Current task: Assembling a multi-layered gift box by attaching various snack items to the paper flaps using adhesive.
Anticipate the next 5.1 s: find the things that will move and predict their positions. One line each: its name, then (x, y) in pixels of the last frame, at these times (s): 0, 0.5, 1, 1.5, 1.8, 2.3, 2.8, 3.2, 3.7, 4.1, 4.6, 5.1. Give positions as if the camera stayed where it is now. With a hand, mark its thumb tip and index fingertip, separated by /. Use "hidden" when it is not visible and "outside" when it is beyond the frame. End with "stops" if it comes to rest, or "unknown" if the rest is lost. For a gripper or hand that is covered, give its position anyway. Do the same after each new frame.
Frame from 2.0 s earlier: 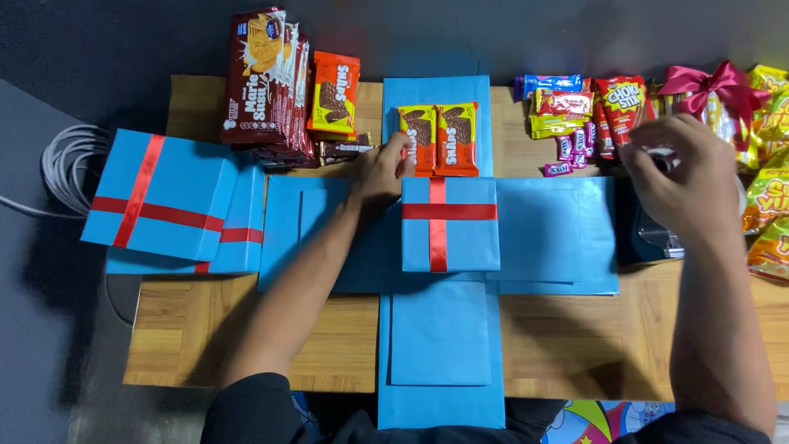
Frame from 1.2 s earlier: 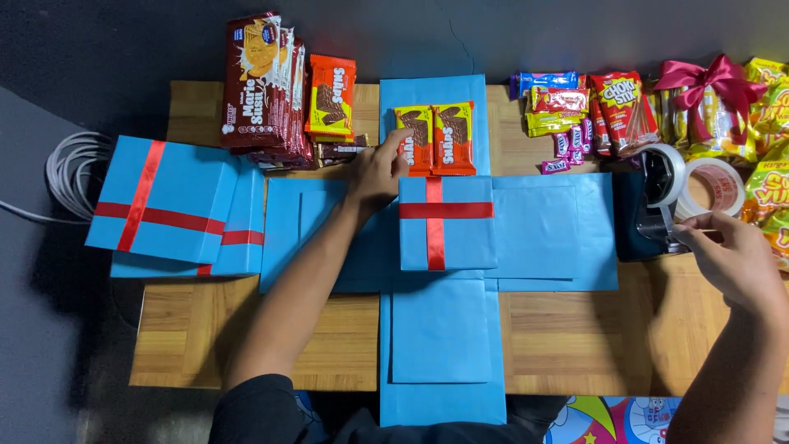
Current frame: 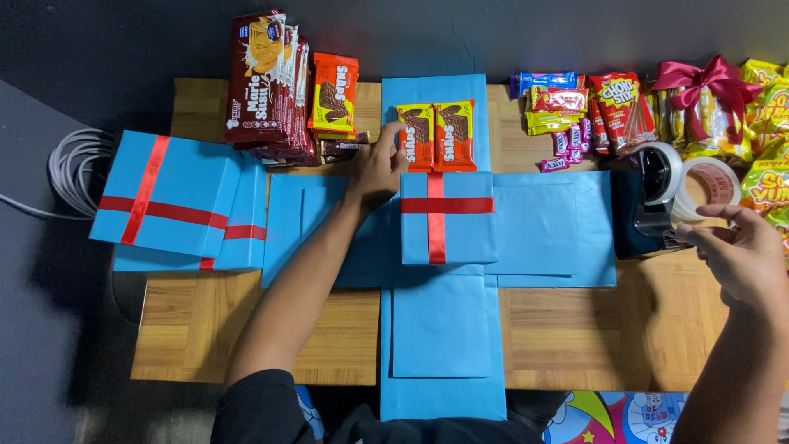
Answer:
strip of clear tape: (667, 222) (671, 229) (667, 231) (668, 234) (669, 234) (668, 237) (656, 274) (524, 134) (470, 118) (468, 103) (469, 99) (462, 114)
left hand: (409, 152)/(406, 131) (410, 153)/(408, 129) (410, 152)/(407, 130) (409, 153)/(407, 130) (409, 153)/(407, 132) (409, 152)/(407, 132) (404, 147)/(406, 131) (443, 90)/(447, 90) (468, 113)/(463, 123) (463, 94)/(460, 106) (448, 88)/(444, 81) (434, 143)/(444, 116)
right hand: (681, 224)/(698, 212) (679, 248)/(704, 237) (673, 256)/(679, 257) (678, 256)/(679, 254) (678, 258)/(679, 259) (671, 257)/(671, 259) (654, 285)/(649, 281) (539, 152)/(528, 135) (484, 113)/(481, 93) (479, 103)/(473, 99) (494, 89)/(489, 96) (481, 116)/(480, 119)

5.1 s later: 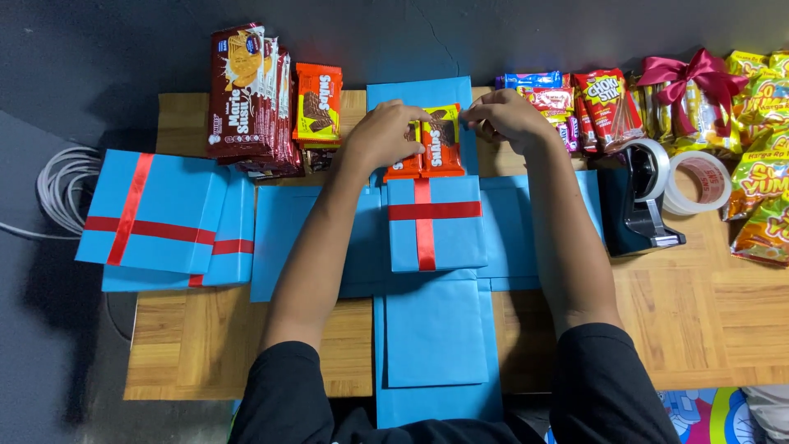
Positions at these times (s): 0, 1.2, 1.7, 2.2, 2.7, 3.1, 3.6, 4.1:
left hand: (418, 149)/(427, 121) (420, 166)/(429, 122) (419, 164)/(427, 125) (419, 166)/(426, 126) (419, 165)/(428, 124) (419, 162)/(395, 109) (417, 161)/(379, 100) (415, 163)/(388, 93)
right hand: (464, 120)/(464, 122) (461, 119)/(461, 124) (470, 120)/(469, 124) (474, 117)/(469, 116) (471, 109)/(468, 122) (479, 114)/(465, 120) (490, 113)/(472, 113) (476, 115)/(470, 111)

